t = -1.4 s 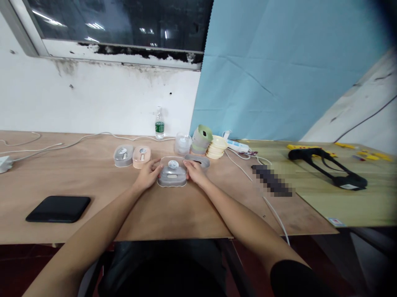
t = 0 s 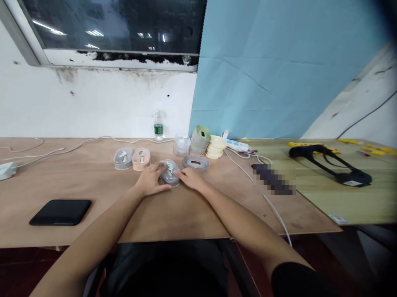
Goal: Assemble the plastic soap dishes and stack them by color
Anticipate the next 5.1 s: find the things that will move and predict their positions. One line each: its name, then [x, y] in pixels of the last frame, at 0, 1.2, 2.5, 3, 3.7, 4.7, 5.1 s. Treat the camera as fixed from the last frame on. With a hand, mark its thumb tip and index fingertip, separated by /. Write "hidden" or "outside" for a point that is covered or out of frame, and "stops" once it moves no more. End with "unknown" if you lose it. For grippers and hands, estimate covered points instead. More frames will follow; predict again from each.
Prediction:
grey soap dish: [170, 174] [156, 159] stops
clear plastic lid: [170, 170] [156, 156] stops
cream soap dish tray: hidden [218, 141] [216, 143] [222, 134] [172, 168] [173, 186] [171, 187]
left hand: [169, 186]/[168, 166] [156, 169]/[154, 157] [165, 177]/[166, 173] [164, 176]/[165, 170] [164, 176]/[166, 171] [164, 179]/[165, 176] [163, 178]/[163, 175]
right hand: [174, 172]/[183, 182] [214, 152]/[213, 151] [217, 153]/[220, 147] [223, 150]/[228, 149] [179, 172]/[184, 176] [220, 150]/[220, 152] [195, 174]/[198, 166]

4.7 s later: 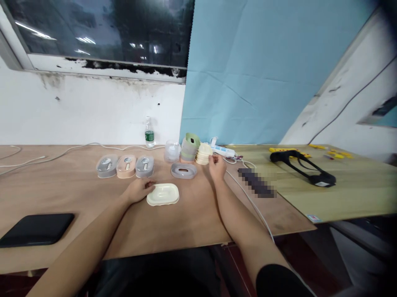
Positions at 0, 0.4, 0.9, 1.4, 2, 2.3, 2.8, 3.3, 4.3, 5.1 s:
grey soap dish: [184, 171] [180, 172] [165, 178] [160, 185] [161, 190] [160, 189] [163, 188] stops
clear plastic lid: hidden hidden hidden hidden hidden [172, 150] [172, 152] [165, 168] [163, 183] [164, 182]
left hand: [154, 186]/[156, 183] [153, 185]/[153, 182] [154, 183]/[152, 167] [151, 179]/[152, 175] [155, 181]/[149, 189] [152, 178]/[149, 186] [153, 180]/[152, 182] [150, 178]/[147, 165] [155, 182]/[154, 178] [159, 200]/[159, 174]
right hand: [208, 156]/[209, 158] [186, 180]/[188, 172] [181, 170]/[184, 177] [172, 175]/[179, 183] [168, 183]/[179, 187] [178, 166]/[180, 162] [175, 158]/[175, 153] [176, 174]/[178, 168] [173, 180]/[181, 187] [175, 175]/[181, 183]

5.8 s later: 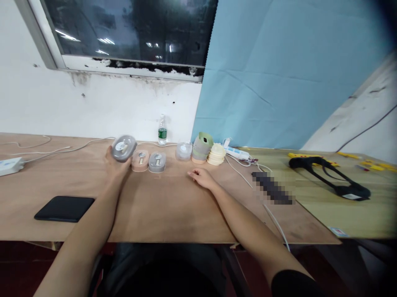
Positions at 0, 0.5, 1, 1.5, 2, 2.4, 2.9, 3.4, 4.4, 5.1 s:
cream soap dish tray: hidden hidden [219, 149] [219, 149] [219, 150] [219, 149] [226, 145] [219, 141] [175, 179] [174, 185]
right hand: [188, 172]/[192, 178] [188, 174]/[190, 177] [190, 172]/[192, 175] [216, 159]/[214, 164] [225, 158]/[227, 154] [221, 157]/[220, 154] [223, 156]/[226, 156] [218, 156]/[222, 155] [202, 155]/[205, 150] [208, 147]/[208, 145]

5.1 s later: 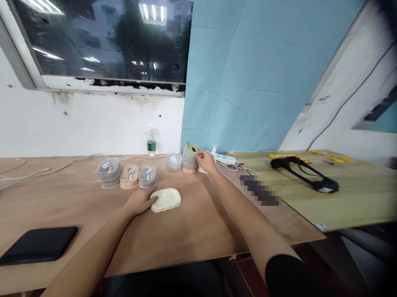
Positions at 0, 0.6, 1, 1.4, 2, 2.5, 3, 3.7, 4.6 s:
green soap dish: [193, 150] [167, 173] [163, 191] [165, 196] stops
clear plastic lid: hidden hidden hidden [173, 160] [173, 161] [174, 162] [168, 184] [166, 191] [167, 192]
left hand: [157, 197]/[156, 195] [152, 187]/[145, 170] [155, 189]/[154, 181] [155, 194]/[156, 188] [156, 193]/[157, 190] [156, 194]/[157, 192] [153, 186]/[153, 182] [157, 189]/[155, 185] [163, 208]/[158, 183]
right hand: [197, 156]/[197, 154] [179, 183]/[181, 180] [175, 185]/[183, 194] [175, 182]/[177, 184] [177, 167]/[176, 162] [178, 169]/[179, 166] [183, 185]/[185, 186] [174, 190]/[183, 199] [176, 189]/[182, 198]

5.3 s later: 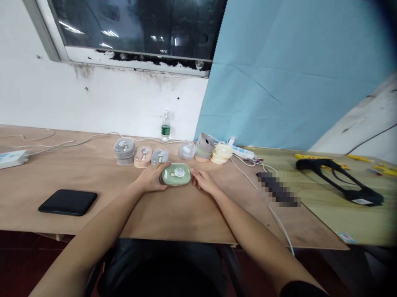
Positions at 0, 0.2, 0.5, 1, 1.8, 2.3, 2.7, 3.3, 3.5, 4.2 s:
green soap dish: [176, 175] [170, 162] [144, 152] stops
clear plastic lid: [177, 172] [171, 160] [143, 149] [143, 147] stops
cream soap dish tray: hidden hidden hidden [224, 148] [224, 148] [224, 149] [224, 150] [211, 147] [183, 167] [178, 178]
left hand: [167, 186]/[170, 163] [163, 175]/[160, 153] [148, 160]/[132, 148] [146, 160]/[142, 151] [144, 159]/[141, 149] [144, 159]/[140, 148] [149, 159]/[141, 146] [165, 170]/[163, 156] [168, 176]/[165, 159] [171, 185]/[170, 174]
right hand: [192, 169]/[193, 180] [192, 169]/[191, 178] [191, 171]/[190, 178] [191, 170]/[190, 178] [195, 169]/[194, 175] [222, 158]/[222, 158] [221, 159]/[225, 154] [214, 159]/[218, 159] [195, 165]/[193, 168] [204, 159]/[205, 162]

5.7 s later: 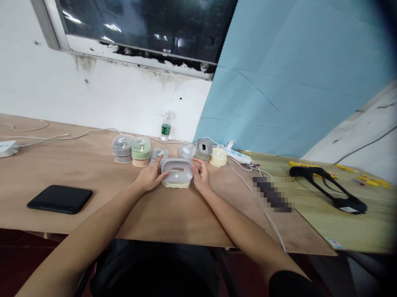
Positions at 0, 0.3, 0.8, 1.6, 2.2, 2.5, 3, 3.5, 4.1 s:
grey soap dish: [177, 171] [177, 177] [176, 178] [175, 180] [175, 181] [175, 181] [174, 180] [175, 180] [174, 177]
clear plastic lid: hidden [187, 150] [187, 150] [191, 147] [176, 163] [175, 166] [175, 173] stops
left hand: [168, 172]/[163, 156] [168, 174]/[167, 169] [165, 170]/[164, 175] [167, 173]/[166, 172] [164, 169]/[163, 161] [162, 165]/[158, 176] [163, 169]/[155, 180] stops
right hand: [193, 166]/[193, 161] [187, 169]/[186, 174] [185, 169]/[184, 170] [194, 159]/[197, 159] [188, 169]/[189, 170] [186, 168]/[190, 175] [183, 170]/[192, 183] [185, 172]/[192, 182] [185, 174]/[188, 168]

